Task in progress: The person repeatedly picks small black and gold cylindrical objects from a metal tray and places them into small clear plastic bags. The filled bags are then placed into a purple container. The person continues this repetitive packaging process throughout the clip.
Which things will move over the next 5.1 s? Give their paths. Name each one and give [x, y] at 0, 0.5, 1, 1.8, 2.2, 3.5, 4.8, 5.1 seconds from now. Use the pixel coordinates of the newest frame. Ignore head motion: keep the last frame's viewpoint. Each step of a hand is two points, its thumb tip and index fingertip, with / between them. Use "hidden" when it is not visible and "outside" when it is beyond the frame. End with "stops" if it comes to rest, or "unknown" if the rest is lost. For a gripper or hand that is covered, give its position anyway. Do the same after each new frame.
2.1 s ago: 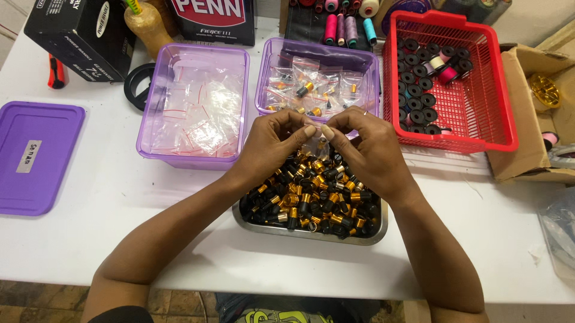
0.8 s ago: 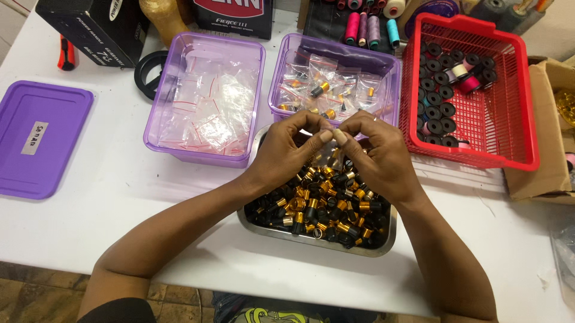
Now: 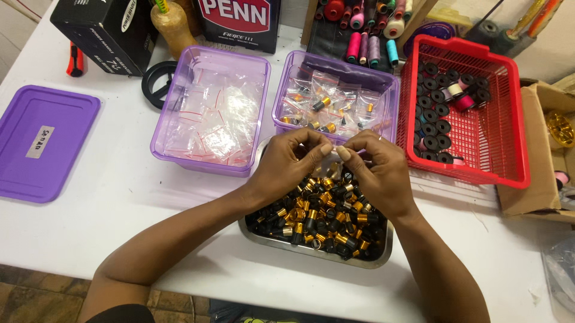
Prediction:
small clear zip bag holding a black and gold cylinder: [332, 163] [336, 167] [339, 164] [360, 115] stops
small clear zip bag: hidden hidden hidden hidden hidden [298, 123] [325, 175] [316, 174]
left hand: [333, 149]/[334, 149] [335, 157]/[332, 156] [333, 155]/[336, 148] [210, 130]/[211, 123] [211, 132]/[227, 120] [295, 126]/[290, 117] [331, 156]/[327, 155] [333, 164]/[334, 161]
right hand: [341, 148]/[341, 152] [347, 157]/[345, 162] [354, 149]/[353, 153] [364, 98]/[377, 97] [374, 113]/[383, 109] [357, 162]/[360, 147] [334, 169]/[328, 147] [334, 172]/[334, 158]

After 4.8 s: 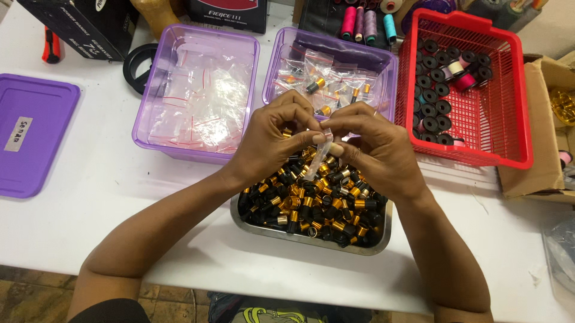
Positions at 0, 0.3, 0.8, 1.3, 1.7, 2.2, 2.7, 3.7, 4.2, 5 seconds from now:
small clear zip bag: [319, 156] [309, 155] [319, 178] [319, 188] [323, 137] [312, 128] [300, 118] [307, 141] [310, 142] [324, 148]
black and gold cylinder: hidden hidden hidden hidden hidden hidden hidden [333, 140] [319, 143] [319, 155]
left hand: [325, 135]/[320, 134] [327, 144]/[328, 140] [331, 155]/[327, 158] [324, 165]/[319, 162] [328, 157]/[339, 111] [318, 143]/[323, 115] [312, 133]/[317, 96] [316, 156]/[326, 123] [323, 160]/[335, 123] [331, 145]/[332, 133]
right hand: [328, 149]/[322, 126] [328, 152]/[328, 137] [332, 169]/[339, 162] [327, 173]/[323, 145] [330, 143]/[329, 130] [333, 125]/[327, 117] [295, 143]/[307, 149] [344, 145]/[341, 136] [338, 150]/[330, 130] [334, 155]/[333, 144]

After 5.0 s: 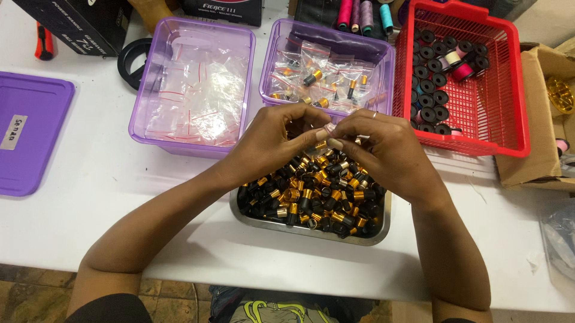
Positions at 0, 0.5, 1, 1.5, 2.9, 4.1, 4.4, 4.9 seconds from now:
small clear zip bag: [322, 139] [319, 136] [318, 140] [318, 140] [331, 143] [323, 145] [338, 133] [336, 132]
black and gold cylinder: [317, 146] [314, 143] [317, 146] [316, 146] hidden [317, 147] [333, 129] [332, 134]
left hand: [329, 135]/[330, 123] [323, 124]/[325, 122] [323, 124]/[325, 124] [320, 121]/[323, 120] [327, 134]/[327, 132] [318, 120]/[334, 128] [329, 128]/[323, 130] [328, 126]/[329, 118]
right hand: [332, 146]/[331, 134] [335, 127]/[334, 131] [330, 126]/[329, 131] [329, 128]/[326, 130] [336, 138]/[333, 133] [338, 138]/[335, 136] [354, 128]/[351, 121] [350, 118]/[347, 117]

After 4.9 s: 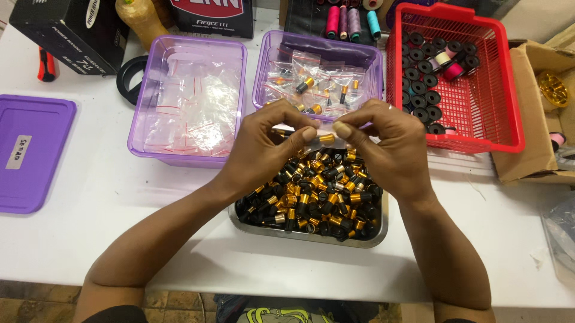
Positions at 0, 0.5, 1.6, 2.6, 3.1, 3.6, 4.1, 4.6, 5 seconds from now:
small clear zip bag: [325, 138] [329, 126] [345, 91] stops
black and gold cylinder: [322, 140] [325, 133] [342, 97] stops
small clear zip bag: hidden hidden hidden hidden hidden hidden [181, 114] [188, 93] [290, 106]
left hand: [317, 132]/[319, 125] [316, 150]/[316, 110] [206, 124]/[201, 120] [205, 123]/[220, 107] [205, 117]/[205, 104] [199, 98]/[200, 84] [176, 106]/[185, 105] [180, 90]/[177, 85] [274, 117]/[275, 109]
right hand: [339, 123]/[336, 123] [352, 123]/[356, 104] [339, 77]/[332, 61] [355, 112]/[355, 107] [352, 117]/[352, 113] [343, 124]/[343, 118] [335, 131]/[333, 125] [336, 135]/[334, 128] [335, 135]/[334, 101]

